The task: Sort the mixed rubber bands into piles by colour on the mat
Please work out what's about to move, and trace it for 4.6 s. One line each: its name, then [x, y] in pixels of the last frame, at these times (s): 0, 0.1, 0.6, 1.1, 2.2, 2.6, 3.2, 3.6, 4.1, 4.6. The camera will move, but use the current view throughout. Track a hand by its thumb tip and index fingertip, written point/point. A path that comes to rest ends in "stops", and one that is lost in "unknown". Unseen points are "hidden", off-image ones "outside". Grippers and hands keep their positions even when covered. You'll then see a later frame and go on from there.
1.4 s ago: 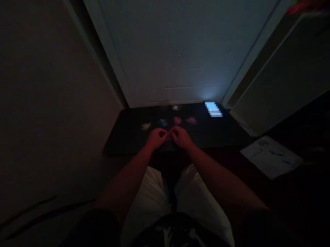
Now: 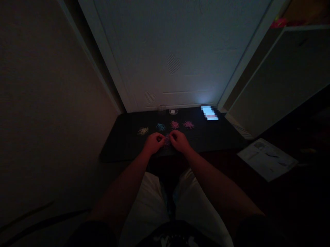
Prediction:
pink rubber band: [169, 136] [167, 137] [167, 136] [169, 135] [175, 130] [177, 131] [171, 133] [167, 136] stops
right hand: [170, 137]/[169, 138] [168, 139]/[168, 138] [169, 138]/[168, 137] [170, 136]/[170, 137] [176, 130]/[176, 132] [177, 130]/[177, 133] [172, 134]/[172, 135] [168, 138]/[167, 138] stops

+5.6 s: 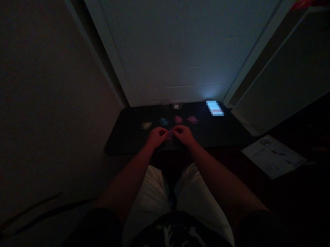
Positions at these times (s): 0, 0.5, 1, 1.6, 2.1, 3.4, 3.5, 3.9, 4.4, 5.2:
yellow rubber band: [169, 131] [168, 132] [168, 131] [167, 132] [165, 129] [145, 124] stops
pink rubber band: [172, 130] [171, 131] [172, 129] [172, 131] [175, 126] [179, 125] [179, 125] [178, 120] [178, 120] hidden
left hand: [168, 133]/[167, 133] [167, 134]/[166, 134] [167, 133]/[166, 133] [167, 134]/[166, 134] [164, 130]/[164, 131] [143, 126]/[144, 124] [142, 126]/[143, 124] [141, 126]/[143, 125] [141, 127]/[143, 125] [170, 132]/[170, 129]
right hand: [173, 132]/[172, 132] [172, 133]/[172, 133] [173, 130]/[171, 132] [173, 133]/[171, 133] [176, 129]/[174, 130] [183, 129]/[179, 128] [183, 129]/[179, 128] [179, 131]/[175, 129] [181, 128]/[178, 129] [172, 132]/[171, 132]

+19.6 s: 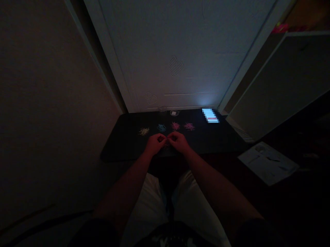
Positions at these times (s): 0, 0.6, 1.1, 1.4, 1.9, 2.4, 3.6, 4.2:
purple rubber band: [168, 137] [168, 137] [169, 136] [168, 136] [168, 137] [171, 133] [172, 134] [182, 125]
right hand: [169, 140]/[168, 139] [170, 139]/[169, 139] [171, 139]/[170, 138] [170, 139]/[169, 139] [169, 139]/[168, 138] [172, 136]/[170, 137] [173, 134]/[172, 136] [184, 126]/[181, 124]

